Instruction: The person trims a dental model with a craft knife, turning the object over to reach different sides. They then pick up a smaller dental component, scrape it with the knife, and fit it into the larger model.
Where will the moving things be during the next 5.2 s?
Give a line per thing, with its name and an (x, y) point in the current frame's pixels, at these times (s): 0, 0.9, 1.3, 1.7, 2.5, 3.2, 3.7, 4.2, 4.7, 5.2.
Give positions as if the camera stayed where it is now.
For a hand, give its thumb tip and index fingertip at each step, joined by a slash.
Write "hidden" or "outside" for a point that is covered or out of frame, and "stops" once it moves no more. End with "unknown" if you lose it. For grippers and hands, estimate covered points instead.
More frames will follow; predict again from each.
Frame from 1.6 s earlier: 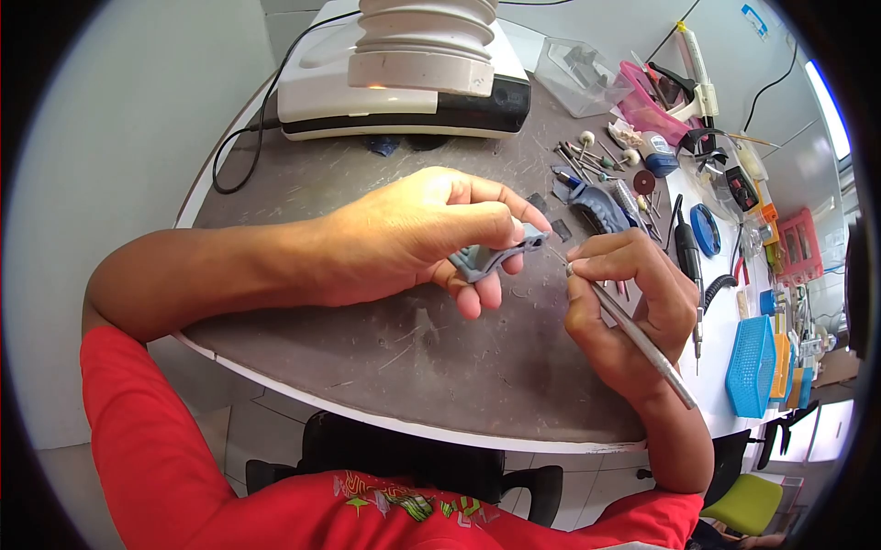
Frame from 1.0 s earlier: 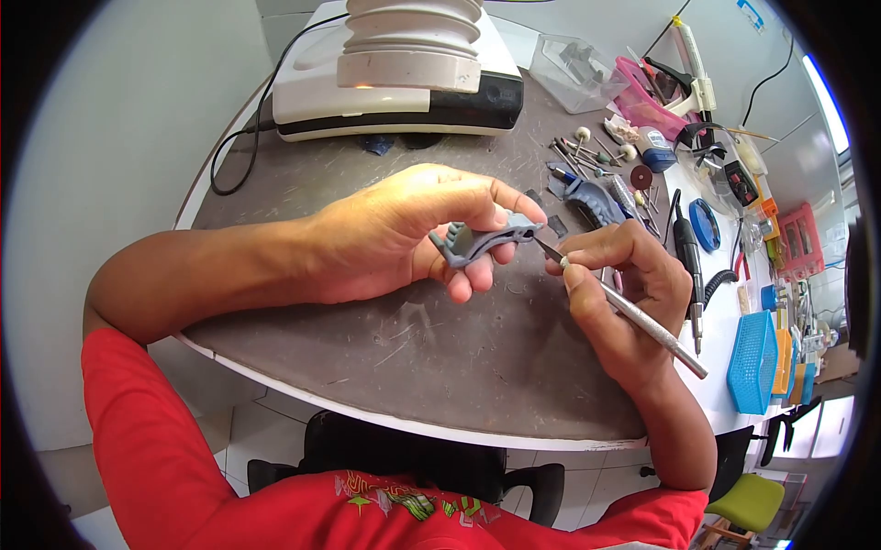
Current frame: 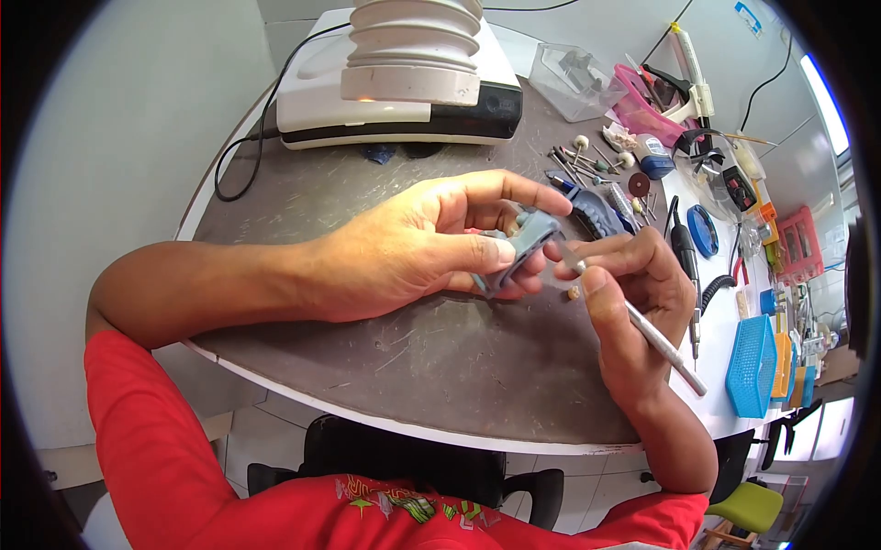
gray dental arch model: (522, 245) (532, 245) (531, 245) (531, 243) (537, 227) (526, 217) (526, 230) (532, 242) (535, 242) (529, 220)
silver craft knife: (635, 315) (636, 325) (635, 328) (633, 325) (634, 310) (626, 320) (620, 338) (622, 349) (630, 341) (633, 302)
left hand: (527, 252)/(564, 209) (530, 263)/(560, 206) (537, 267)/(563, 209) (531, 270)/(560, 205) (538, 261)/(562, 190) (528, 243)/(544, 182) (527, 270)/(537, 211) (518, 280)/(541, 225) (524, 284)/(541, 229) (503, 244)/(540, 198)
right hand: (588, 278)/(592, 274) (595, 282)/(601, 276) (593, 286)/(599, 281) (593, 285)/(597, 281) (596, 271)/(593, 272) (582, 288)/(600, 264) (570, 303)/(586, 293) (578, 312)/(585, 303) (593, 304)/(587, 302) (604, 281)/(591, 276)

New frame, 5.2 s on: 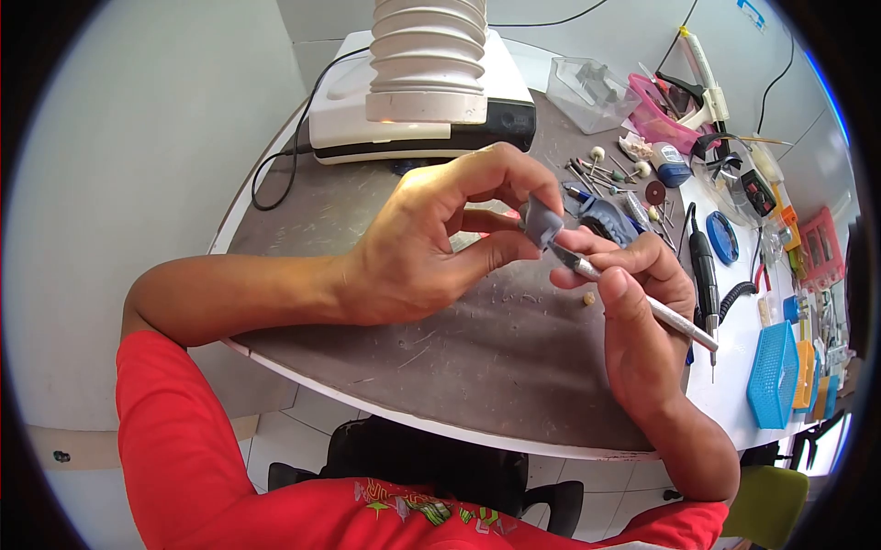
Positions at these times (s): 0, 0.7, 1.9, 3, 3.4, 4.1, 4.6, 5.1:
gray dental arch model: (541, 224) (537, 246) (547, 237) (545, 231) (548, 237) (523, 252) (524, 260) (524, 264)
silver craft knife: (639, 297) (645, 317) (634, 325) (632, 326) (647, 310) (643, 327) (620, 333) (620, 336)
left hand: (519, 247)/(550, 203) (534, 241)/(567, 200) (538, 276)/(559, 222) (540, 270)/(557, 219) (529, 261)/(557, 223) (523, 222)/(559, 211) (530, 234)/(560, 218) (540, 245)/(562, 220)
right hand: (610, 278)/(599, 274) (604, 292)/(619, 267) (592, 285)/(602, 290) (583, 294)/(595, 289) (621, 270)/(621, 283) (592, 293)/(616, 271) (574, 295)/(589, 278) (571, 297)/(584, 287)

